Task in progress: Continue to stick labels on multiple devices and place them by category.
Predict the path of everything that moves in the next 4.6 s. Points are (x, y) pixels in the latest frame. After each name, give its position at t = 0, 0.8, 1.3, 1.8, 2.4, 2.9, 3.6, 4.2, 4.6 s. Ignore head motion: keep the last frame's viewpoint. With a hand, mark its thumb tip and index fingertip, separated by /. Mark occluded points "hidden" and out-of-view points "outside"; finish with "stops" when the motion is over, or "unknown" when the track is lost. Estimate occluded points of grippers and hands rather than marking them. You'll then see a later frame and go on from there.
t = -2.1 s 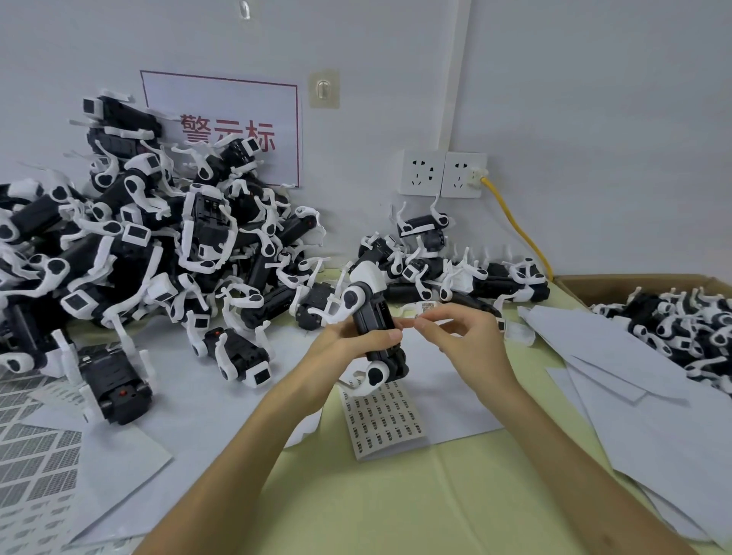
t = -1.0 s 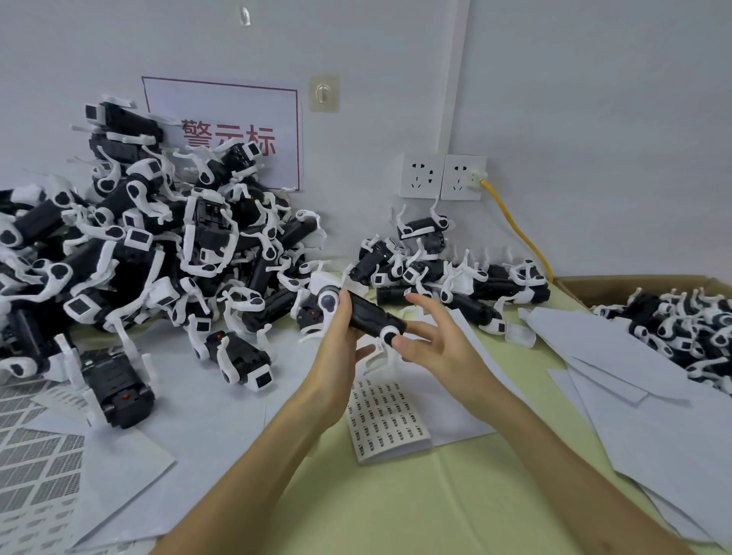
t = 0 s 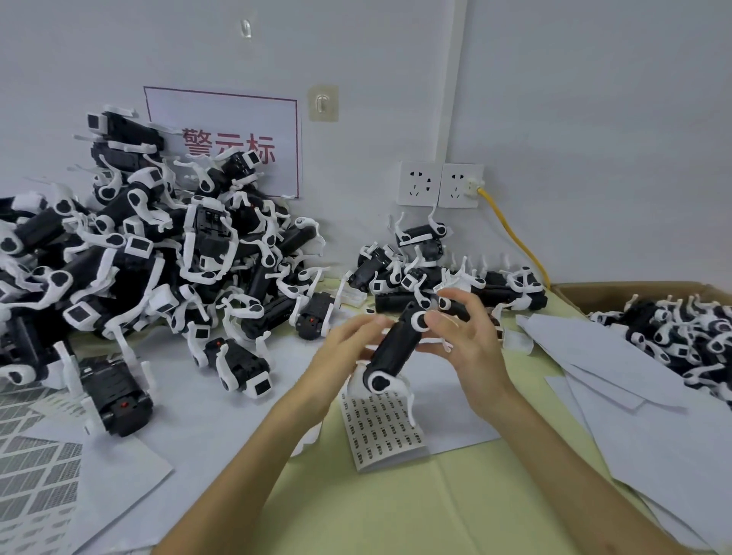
black and white robot dog toy: (397, 346) (377, 329) (385, 342) (388, 343) (387, 344) (388, 344) (387, 347) (389, 351) (392, 357)
left hand: (386, 317)/(396, 327) (396, 339)/(389, 316) (392, 341)/(392, 325) (396, 343)/(392, 331) (398, 342)/(392, 330) (398, 344)/(393, 332) (401, 346)/(395, 334) (394, 324)/(411, 351) (404, 332)/(417, 361)
right hand: (425, 318)/(433, 296) (415, 327)/(416, 323) (405, 332)/(403, 339) (405, 335)/(403, 342) (404, 336)/(403, 342) (406, 335)/(403, 342) (403, 335)/(415, 356) (408, 333)/(411, 363) (410, 332)/(412, 362)

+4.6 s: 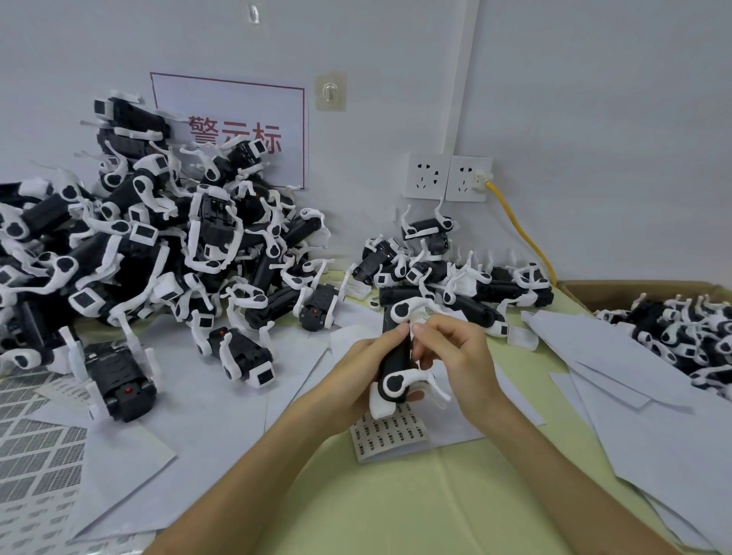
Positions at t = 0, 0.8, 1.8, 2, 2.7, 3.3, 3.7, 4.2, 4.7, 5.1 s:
black and white robot dog toy: (396, 349) (389, 348) (405, 359) (402, 353) (624, 299) hidden hidden hidden hidden hidden
black and white robot dog toy: (242, 354) (242, 354) (242, 354) (242, 354) (242, 354) (254, 350) (370, 343) (390, 350) (409, 357) (418, 331)
left hand: (409, 325)/(421, 354) (396, 323)/(415, 341) (415, 341)/(431, 364) (413, 320)/(422, 345) (352, 319)/(347, 300) (311, 315)/(319, 320) (419, 357)/(425, 364) unknown
right hand: (414, 325)/(416, 355) (414, 328)/(418, 356) (447, 301)/(419, 313) (446, 301)/(414, 314) (582, 302)/(547, 296) (485, 313)/(473, 314) (417, 327)/(389, 343) unknown

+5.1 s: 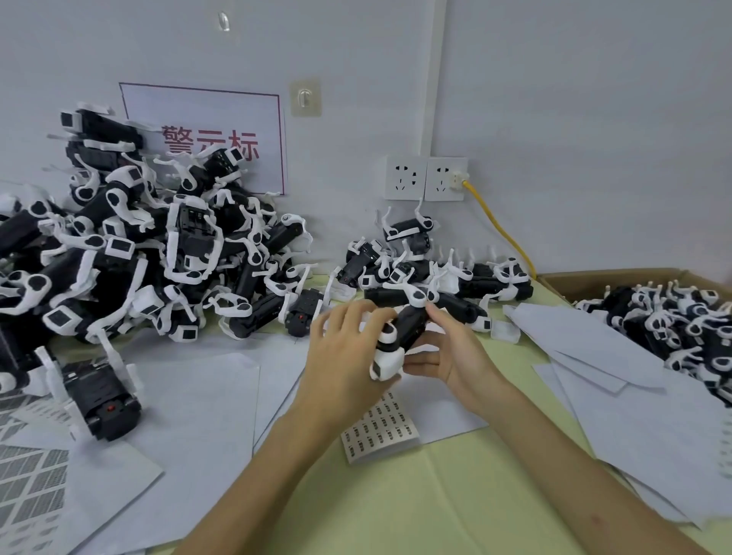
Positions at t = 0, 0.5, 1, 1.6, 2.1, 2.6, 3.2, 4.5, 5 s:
black and white robot dog toy: (401, 331) (374, 303) (383, 305) (316, 320) (321, 323) (348, 327) (352, 333) (346, 332) (346, 330)
sheet of small printed labels: (377, 423) (377, 423) (377, 423) (377, 423) (385, 405) (404, 416) (404, 420) (406, 420) (410, 417)
blank white backing sheet: (438, 407) (438, 407) (438, 407) (438, 407) (438, 407) (438, 407) (481, 381) (488, 374) (490, 375)
left hand: (406, 376)/(391, 314) (355, 299)/(367, 311) (359, 298)/(376, 318) (339, 309)/(343, 323) (342, 305)/(348, 320) (366, 316)/(380, 329) (372, 319)/(386, 330) (361, 315)/(379, 316) (361, 313)/(377, 312)
right hand: (420, 306)/(402, 321) (420, 307)/(413, 296) (427, 295)/(420, 298) (397, 349)/(399, 334) (395, 372)/(381, 325) (394, 344)/(389, 327) (391, 347)/(393, 336) (393, 345)/(391, 340) (395, 341)/(396, 338)

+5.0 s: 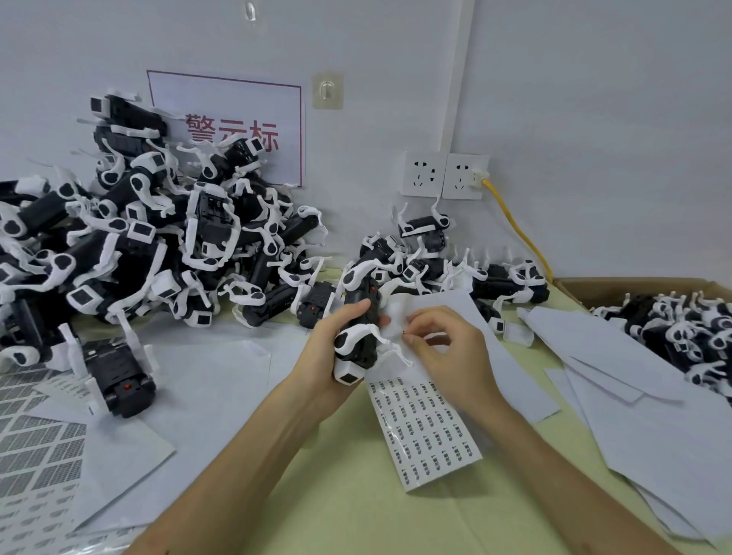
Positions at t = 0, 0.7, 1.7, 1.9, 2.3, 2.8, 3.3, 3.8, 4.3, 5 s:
black and white robot dog toy: (359, 323) (365, 321) (372, 321) (372, 322) (379, 328) (374, 323) (377, 333) (390, 341) (394, 343) (395, 344)
sheet of small printed labels: (420, 412) (428, 407) (396, 420) stops
blank white backing sheet: (503, 375) (506, 366) (463, 417) stops
left hand: (374, 306)/(390, 306) (380, 305)/(397, 309) (385, 310)/(400, 329) (390, 318)/(405, 332) (395, 326)/(402, 325) (396, 315)/(393, 322) (393, 335)/(393, 335) (409, 342)/(398, 331) (417, 346)/(399, 337) (420, 348)/(402, 338)
right hand: (406, 337)/(407, 334) (410, 335)/(409, 332) (414, 341)/(409, 331) (412, 338)/(405, 319) (413, 324)/(414, 326) (408, 329)/(413, 336) (407, 324)/(404, 329) (406, 326)/(404, 335) (406, 325)/(407, 336) (406, 325)/(429, 345)

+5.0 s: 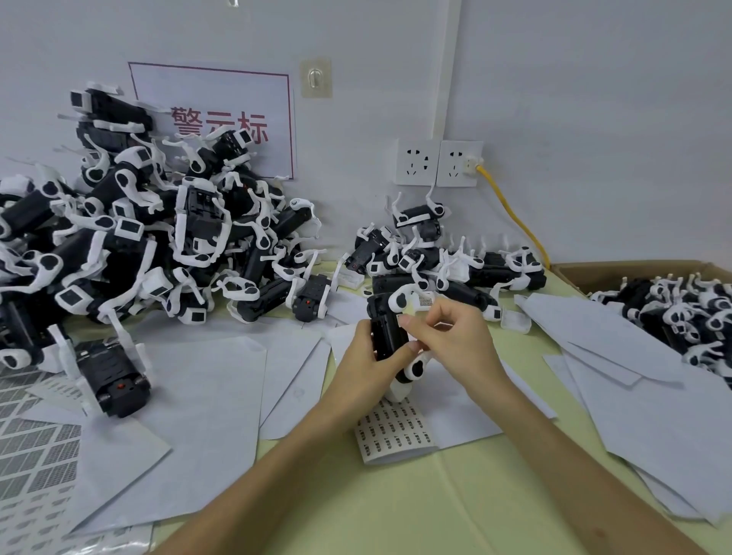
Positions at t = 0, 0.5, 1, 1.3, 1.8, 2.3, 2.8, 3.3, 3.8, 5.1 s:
black and white robot dog toy: (391, 335) (394, 345) (394, 346) (393, 346) (393, 346) (385, 343) (495, 238) hidden hidden hidden
black and white robot dog toy: (311, 296) (311, 296) (311, 296) (311, 296) (311, 296) (311, 296) (311, 296) (311, 296) (323, 308) (386, 299)
left hand: (416, 338)/(398, 329) (416, 361)/(407, 340) (411, 366)/(405, 345) (405, 364)/(415, 351) (413, 360)/(408, 341) (393, 319)/(405, 350) (328, 288)/(352, 304) (296, 304)/(262, 287) (317, 313)/(328, 324) (360, 281)/(383, 284)
right hand: (402, 315)/(425, 335) (390, 325)/(417, 344) (400, 323)/(417, 347) (402, 325)/(417, 346) (394, 332)/(419, 347) (452, 281)/(421, 304) (534, 245)/(512, 253) (490, 286)/(472, 290) (466, 294)/(455, 297) (405, 319)/(396, 282)

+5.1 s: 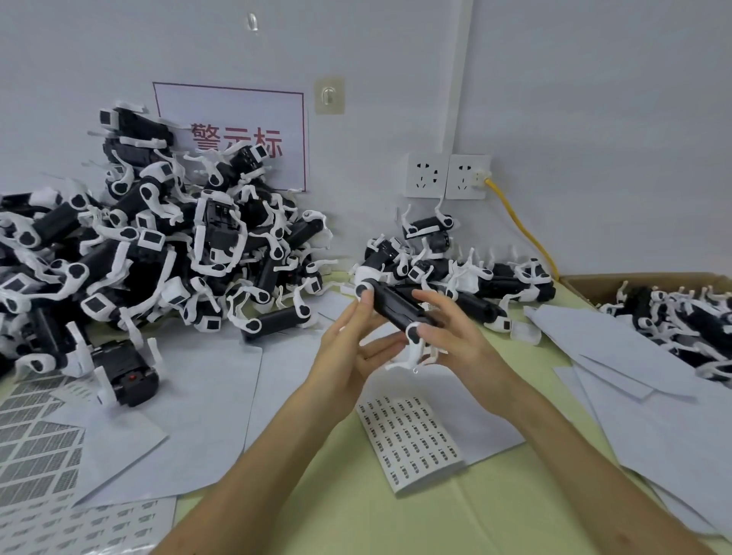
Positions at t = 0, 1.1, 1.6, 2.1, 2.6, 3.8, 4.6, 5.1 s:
black and white robot dog toy: (398, 309) (440, 314) stops
sheet of small printed labels: (405, 429) (404, 427) (424, 423) (431, 419) (432, 423) (430, 422) (415, 432) (415, 432)
left hand: (373, 292)/(394, 295) (389, 365)/(369, 347) (390, 345)/(384, 347) (389, 342)/(388, 329) (392, 350)/(390, 333) (389, 349)/(390, 335) (395, 343)/(401, 339) (403, 345)/(411, 338)
right hand: (417, 329)/(408, 293) (442, 326)/(461, 307) (405, 350)/(402, 335) (402, 352)/(398, 333) (404, 362)/(407, 355) (401, 359)/(402, 350) (412, 346)/(403, 331) (415, 336)/(418, 322)

